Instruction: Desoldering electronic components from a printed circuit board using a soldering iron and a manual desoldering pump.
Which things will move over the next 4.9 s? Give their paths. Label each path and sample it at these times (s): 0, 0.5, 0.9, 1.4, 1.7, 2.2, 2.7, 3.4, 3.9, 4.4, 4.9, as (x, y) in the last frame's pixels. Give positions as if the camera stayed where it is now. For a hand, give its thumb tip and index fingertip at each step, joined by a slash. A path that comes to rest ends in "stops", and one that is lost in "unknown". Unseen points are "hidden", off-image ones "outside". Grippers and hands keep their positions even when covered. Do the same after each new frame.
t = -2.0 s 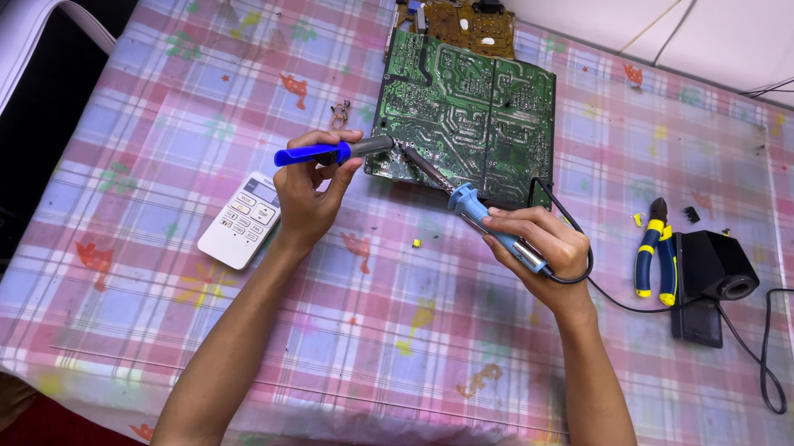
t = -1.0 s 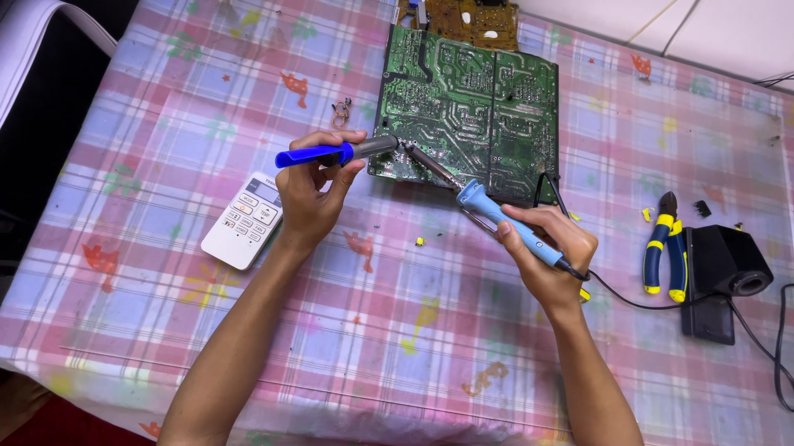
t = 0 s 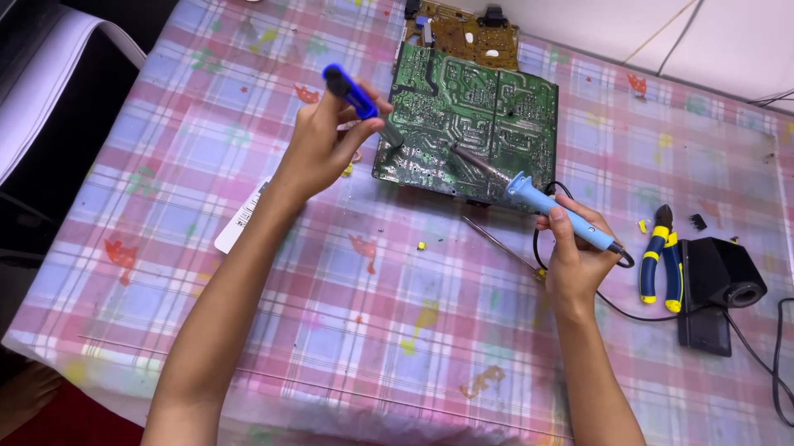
light blue soldering iron: (535, 198) (502, 202) (489, 202) (488, 203) (489, 203) (491, 203) (480, 206) (463, 217) (466, 215) (483, 210) (550, 200)
blue and grey desoldering pump: (365, 108) (306, 153) (308, 155) (306, 154) (307, 154) (307, 154) (302, 152) (304, 154) (305, 155) (308, 153) (298, 161)
left hand: (380, 123)/(375, 92) (325, 159)/(303, 144) (330, 162)/(308, 145) (326, 160)/(305, 144) (326, 159)/(305, 143) (325, 160)/(305, 143) (324, 156)/(301, 143) (326, 156)/(304, 144) (328, 157)/(304, 144) (327, 156)/(307, 143) (301, 152)/(314, 167)
right hand: (557, 208)/(560, 199) (525, 217)/(527, 205) (509, 219)/(512, 206) (507, 220)/(510, 208) (509, 218)/(511, 205) (512, 218)/(516, 207) (498, 227)/(503, 215) (473, 246)/(472, 237) (477, 243)/(477, 233) (496, 230)/(502, 222) (582, 213)/(580, 208)

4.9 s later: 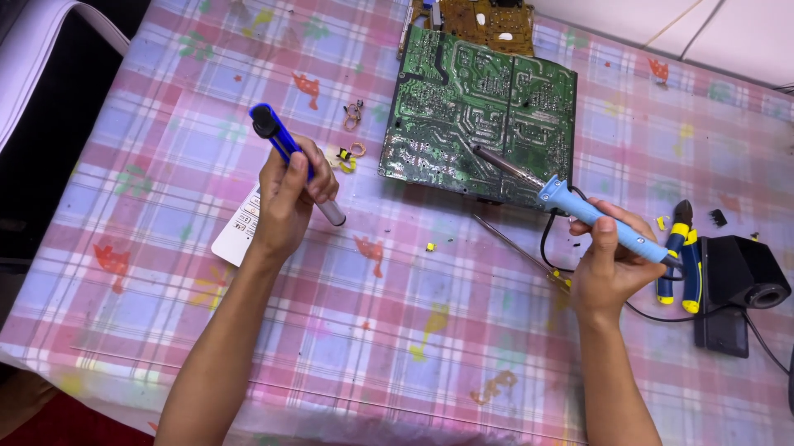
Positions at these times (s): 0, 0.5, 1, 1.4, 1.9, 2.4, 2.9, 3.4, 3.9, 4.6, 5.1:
light blue soldering iron: (571, 202) (588, 204) (600, 202) (639, 209) (643, 212) (641, 211) (639, 146) (639, 113) (616, 102) stops
blue and grey desoldering pump: (299, 165) (281, 190) (291, 176) (287, 162) (295, 164) (293, 164) (323, 169) (334, 170) (323, 166) (347, 175) (349, 178)
left hand: (302, 155)/(317, 170) (226, 177)/(284, 212) (283, 163)/(255, 171) (315, 170)/(303, 147) (321, 168)/(310, 152) (318, 169)/(307, 153) (350, 175)/(331, 153) (359, 180)/(343, 153) (348, 173)/(329, 148) (366, 188)/(344, 165) (368, 190)/(349, 167)
right hand: (607, 218)/(603, 211) (635, 214)/(622, 216) (646, 211)/(633, 212) (696, 215)/(682, 227) (702, 214)/(685, 223) (698, 214)/(681, 221) (670, 113)/(660, 140) (647, 103)/(642, 105) (605, 100)/(611, 94) (617, 92)/(619, 88) (616, 96)/(621, 95)

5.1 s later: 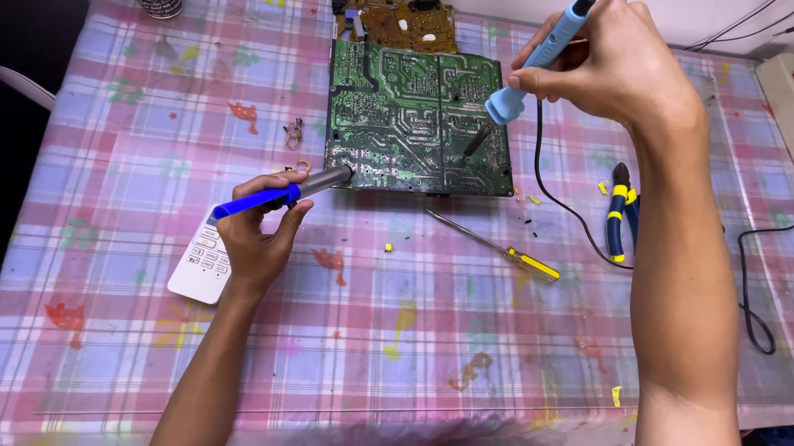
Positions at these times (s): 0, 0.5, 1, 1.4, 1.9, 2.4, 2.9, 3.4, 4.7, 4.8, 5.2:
light blue soldering iron: (522, 85) (520, 89) (522, 90) (522, 90) (526, 95) (593, 158) (567, 179) (564, 180) (511, 86) stops
right hand: (516, 78)/(520, 76) (515, 87)/(517, 79) (521, 87)/(523, 79) (522, 88)/(523, 80) (525, 92)/(530, 81) (625, 152)/(620, 156) (598, 177)/(596, 180) (594, 177)/(591, 180) (506, 77)/(515, 72) (502, 76)/(512, 70) (509, 84)/(514, 73)

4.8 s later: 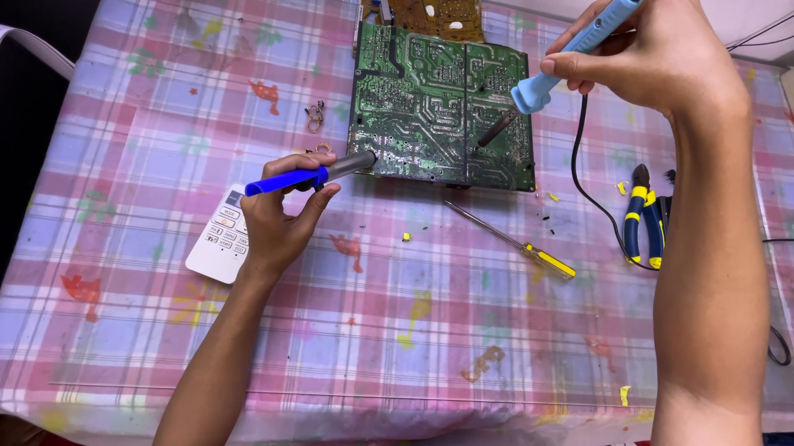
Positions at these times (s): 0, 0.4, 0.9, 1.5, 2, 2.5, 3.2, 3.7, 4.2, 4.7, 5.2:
light blue soldering iron: (550, 77) (550, 79) (549, 81) (548, 81) (549, 80) (550, 75) (542, 85) (535, 88) (546, 80) (591, 162) (561, 213)
right hand: (544, 67)/(554, 62) (550, 76)/(556, 65) (552, 78)/(554, 64) (547, 78)/(552, 64) (543, 74)/(556, 65) (547, 48)/(577, 68) (541, 81)/(540, 69) (529, 89)/(536, 72) (537, 65)/(559, 76) (607, 146)/(614, 159) (564, 220)/(578, 223)

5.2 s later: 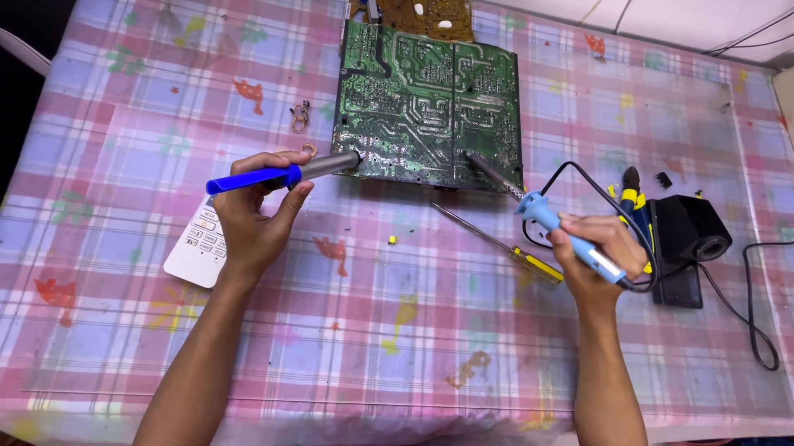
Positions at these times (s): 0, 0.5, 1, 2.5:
light blue soldering iron: (547, 218) (529, 231) (543, 224) (548, 221)
right hand: (549, 225)/(564, 228) (536, 250)/(538, 248) (555, 236)/(560, 237) (553, 234)/(564, 232)

